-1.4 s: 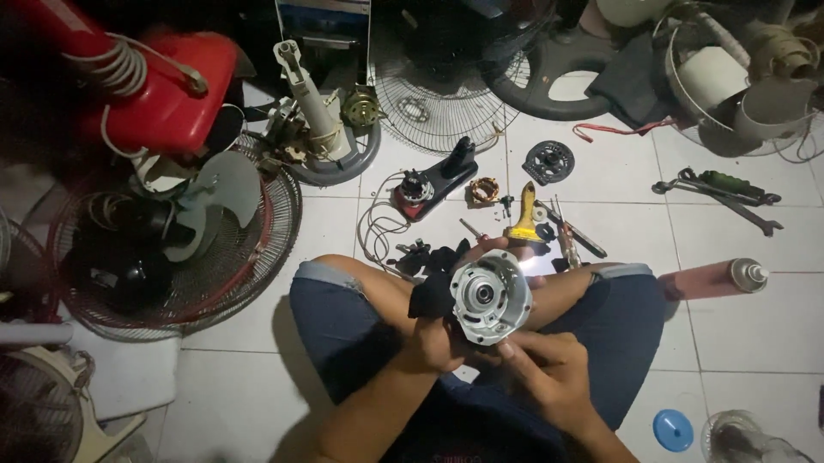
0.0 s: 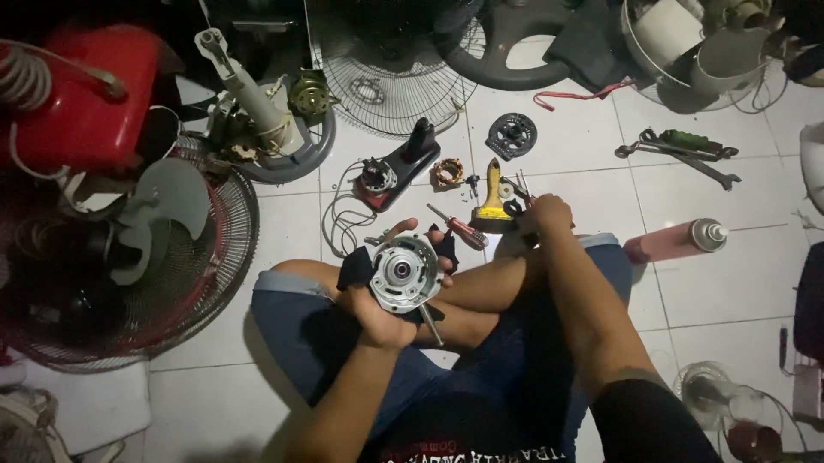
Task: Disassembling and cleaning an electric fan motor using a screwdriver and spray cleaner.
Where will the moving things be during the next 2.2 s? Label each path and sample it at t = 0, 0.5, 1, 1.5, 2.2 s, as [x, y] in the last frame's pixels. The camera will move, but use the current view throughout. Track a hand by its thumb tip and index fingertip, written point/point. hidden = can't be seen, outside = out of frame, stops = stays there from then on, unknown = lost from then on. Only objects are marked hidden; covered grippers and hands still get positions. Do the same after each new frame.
silver motor housing with shaft and black rag: [403, 273] [397, 267] [400, 271] [413, 281] [428, 282]
orange-handled screwdriver: [529, 201] [542, 183] [490, 298] [488, 289] [498, 279]
left hand: [354, 256]/[409, 221] [352, 251]/[398, 220] [365, 262]/[411, 222] [376, 280]/[429, 230] [407, 269]/[452, 242]
right hand: [528, 205]/[541, 213] [548, 207]/[560, 204] [563, 345]/[539, 302] [555, 333]/[532, 295] [567, 313]/[539, 277]

